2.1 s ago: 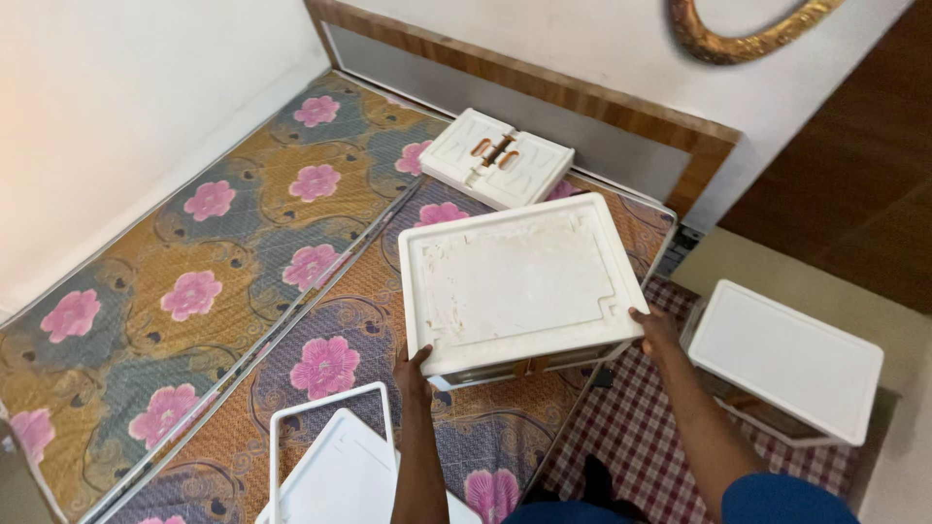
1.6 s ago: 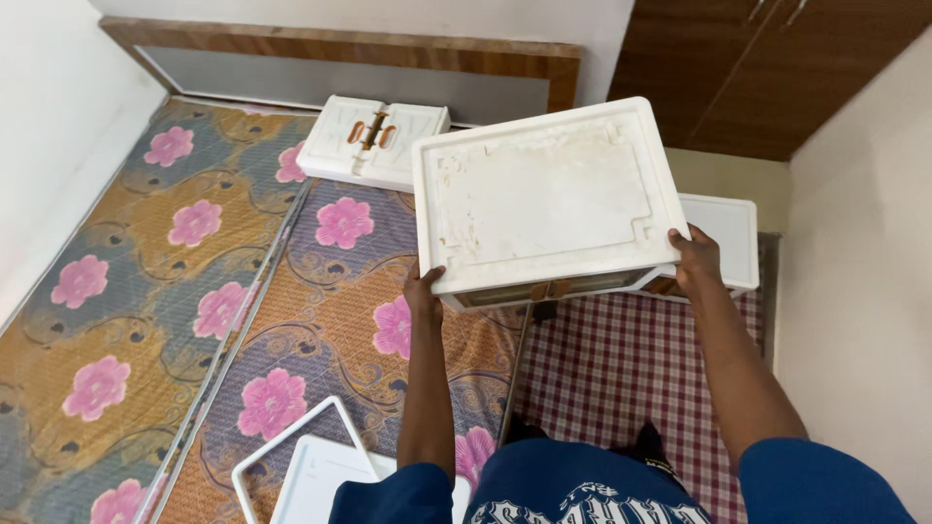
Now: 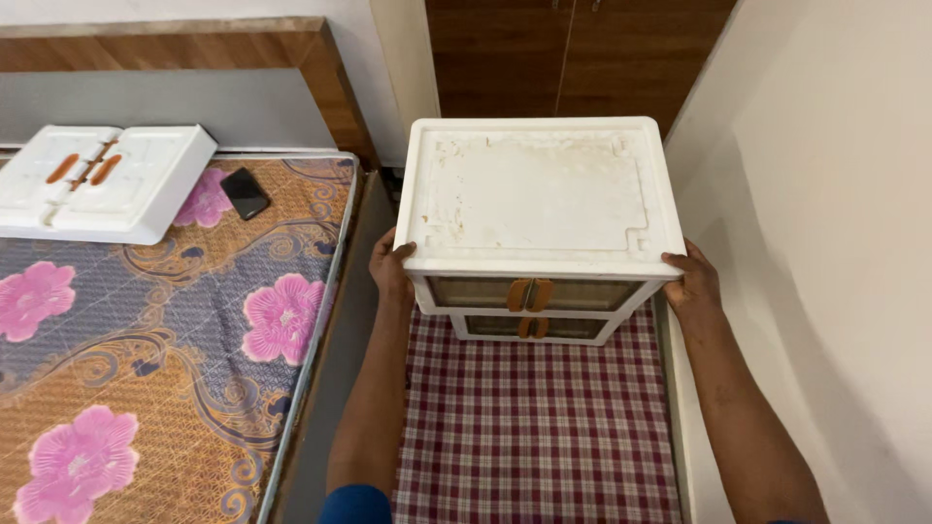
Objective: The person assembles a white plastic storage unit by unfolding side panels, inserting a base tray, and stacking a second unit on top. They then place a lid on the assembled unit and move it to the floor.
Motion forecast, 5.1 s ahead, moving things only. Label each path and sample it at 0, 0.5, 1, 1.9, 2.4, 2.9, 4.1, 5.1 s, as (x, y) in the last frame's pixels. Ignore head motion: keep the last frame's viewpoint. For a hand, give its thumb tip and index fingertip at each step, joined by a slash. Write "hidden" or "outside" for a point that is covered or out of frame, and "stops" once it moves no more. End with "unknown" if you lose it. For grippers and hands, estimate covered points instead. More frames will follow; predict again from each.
white storage box with stained lid: (539, 211) (553, 233) (551, 243) stops
left hand: (412, 247)/(399, 230) (431, 254)/(423, 241) (429, 258)/(428, 241) (468, 313)/(434, 291) (472, 316)/(445, 299) (472, 317)/(446, 301) (476, 319)/(456, 304) (495, 298)/(482, 281)
right hand: (666, 258)/(670, 235) (673, 276)/(674, 254) (676, 280)/(671, 264) (605, 324)/(642, 309) (611, 330)/(630, 315) (607, 330)/(628, 317) (615, 327)/(638, 318) (643, 292)/(683, 287)

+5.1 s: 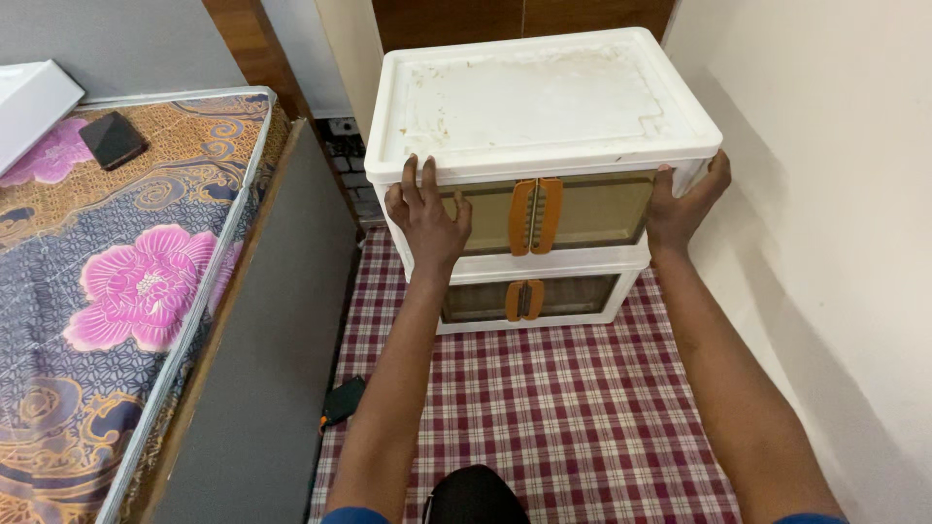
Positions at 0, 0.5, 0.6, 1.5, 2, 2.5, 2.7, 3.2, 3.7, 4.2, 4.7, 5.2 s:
white storage box with stained lid: (536, 146) (550, 146) (551, 148) (531, 157) (511, 124) stops
left hand: (455, 199)/(430, 165) (445, 198)/(438, 162) (445, 194)/(439, 159) (509, 196)/(504, 197) (480, 211)/(482, 212) (484, 26)/(503, 18) outside outside unknown
right hand: (662, 164)/(718, 146) (683, 164)/(722, 151) (684, 165)/(730, 151) (556, 195)/(556, 183) (574, 207)/(575, 186) (679, 22)/(656, 24) outside unknown

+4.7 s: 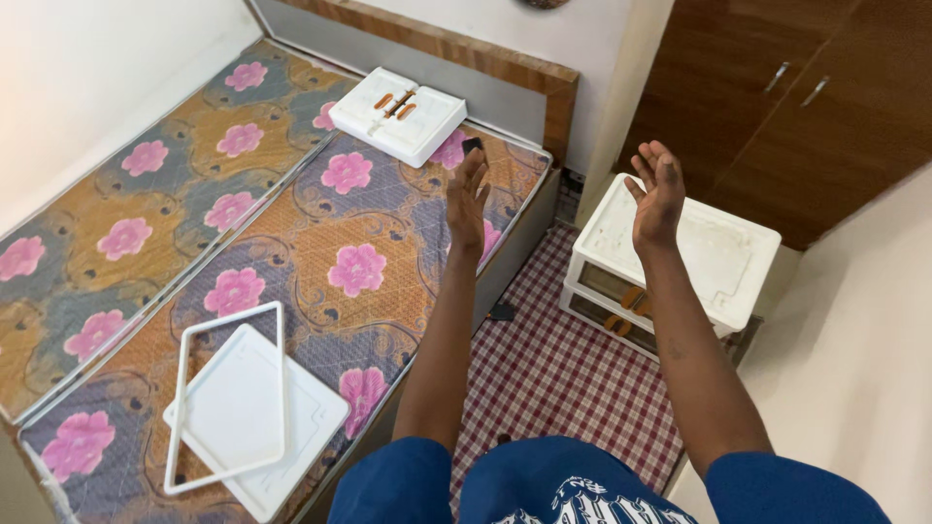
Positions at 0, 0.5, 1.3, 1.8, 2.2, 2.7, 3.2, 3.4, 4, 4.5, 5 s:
white collapsible box without lid: (398, 114) (398, 114) (398, 114) (398, 114) (398, 114) (398, 114) (398, 114) (398, 114) (405, 126) (413, 131) (379, 179)
left hand: (450, 177)/(472, 151) (382, 219)/(400, 191) (284, 217)/(311, 193) (281, 210)/(308, 189) (300, 167)/(319, 154) (331, 141)/(344, 136) (350, 147)/(364, 148) (360, 148)/(372, 152) (407, 159)/(412, 172) (423, 172)/(421, 179) (422, 198)/(419, 203)
right hand: (670, 160)/(655, 142) (580, 173)/(567, 158) (480, 162)/(478, 151) (458, 153)/(456, 147) (437, 111)/(434, 111) (432, 96)/(435, 102) (416, 114)/(421, 123) (418, 123)/(422, 133) (416, 158)/(426, 162) (423, 163)/(434, 167) (416, 189)/(424, 189)

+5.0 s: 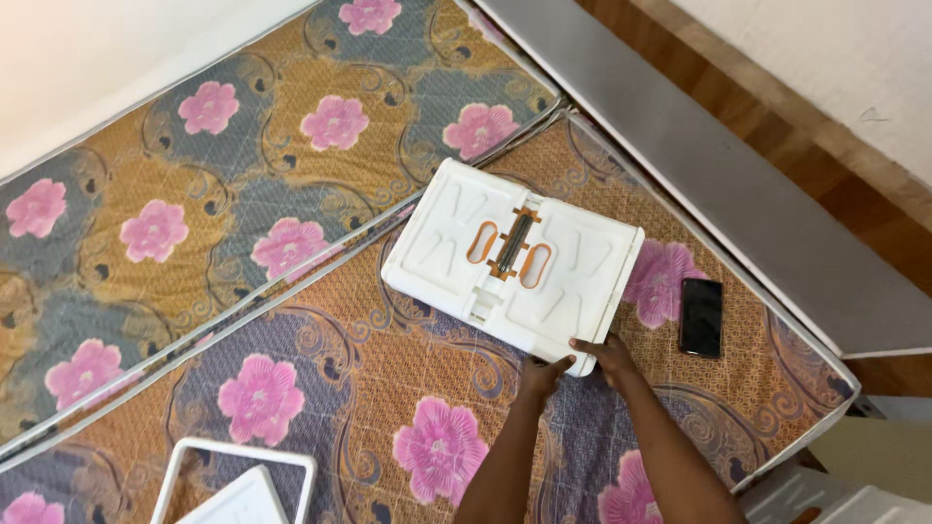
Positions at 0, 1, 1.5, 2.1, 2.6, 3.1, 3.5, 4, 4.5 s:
white collapsible box without lid: (513, 262) (459, 341) (461, 334) (454, 336) (459, 353) (454, 367) (440, 374) stops
left hand: (573, 357)/(562, 346) (456, 448)/(444, 413) (440, 433)/(445, 417) (448, 448)/(449, 429) (446, 467)/(450, 449) (416, 501)/(412, 473) (370, 517)/(357, 492) outside/(281, 512) outside
right hand: (570, 339)/(578, 323) (475, 434)/(478, 393) (471, 436)/(459, 397) (480, 443)/(461, 408) (487, 462)/(465, 427) (503, 493)/(497, 446) (532, 487)/(534, 442) (564, 467)/(574, 430) (599, 454)/(616, 417)

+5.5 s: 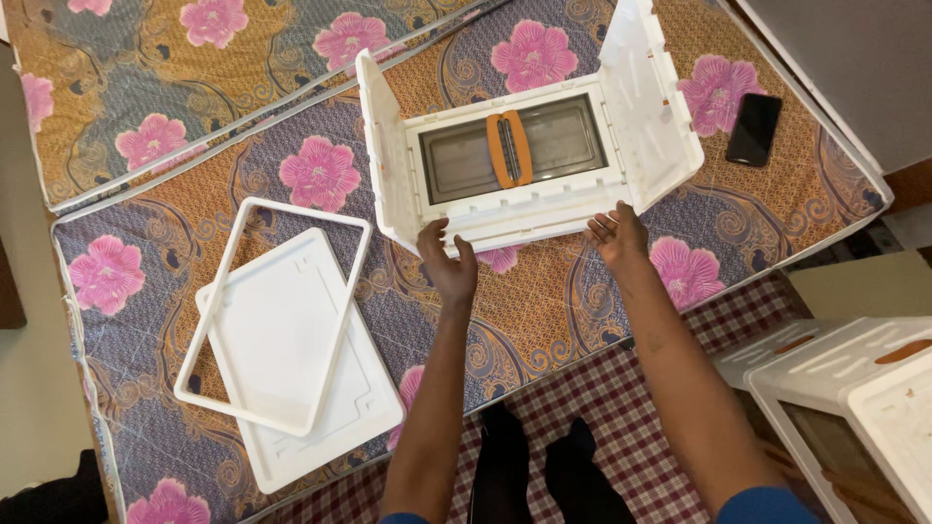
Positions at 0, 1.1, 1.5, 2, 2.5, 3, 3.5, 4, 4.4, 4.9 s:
white collapsible box without lid: (517, 150) (534, 151) (532, 150) (528, 151) (523, 151) (530, 131) (530, 126) stops
left hand: (456, 240)/(444, 224) (453, 213)/(472, 217) (430, 207)/(444, 222) (431, 207)/(444, 222) (439, 186)/(445, 187) (427, 106)/(436, 113) (378, 103)/(362, 73) (376, 111)/(366, 87) (384, 109)/(371, 90) (384, 108)/(370, 90)
right hand: (622, 203)/(608, 211) (577, 185)/(569, 194) (551, 189)/(548, 195) (577, 182)/(566, 199) (563, 160)/(564, 171) (510, 116)/(509, 76) (505, 87)/(498, 31) (500, 77)/(501, 20) (501, 74)/(499, 15) (504, 70)/(500, 17)

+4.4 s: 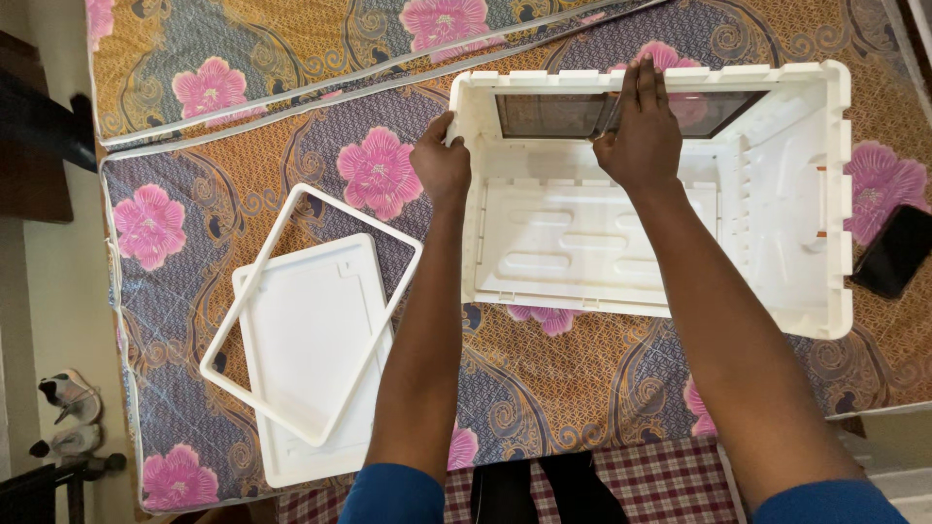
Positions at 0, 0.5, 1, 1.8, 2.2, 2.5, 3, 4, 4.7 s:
white collapsible box without lid: (638, 201) (637, 199) (628, 195) (622, 201) (618, 191) (604, 195) (610, 213) (634, 195) (637, 223)
left hand: (459, 140)/(449, 113) (460, 138)/(448, 112) (541, 124)/(538, 70) (634, 142)/(626, 74) (592, 182)/(589, 153) (573, 222)/(573, 170) (570, 224)/(570, 165) (587, 227)/(589, 174) (596, 264)/(596, 224)
right hand: (615, 133)/(638, 62) (619, 127)/(638, 62) (642, 123)/(638, 64) (811, 151)/(852, 103) (682, 184)/(686, 158) (631, 227)/(642, 172) (639, 216)/(634, 172) (677, 231)/(680, 180) (689, 281)/(697, 241)

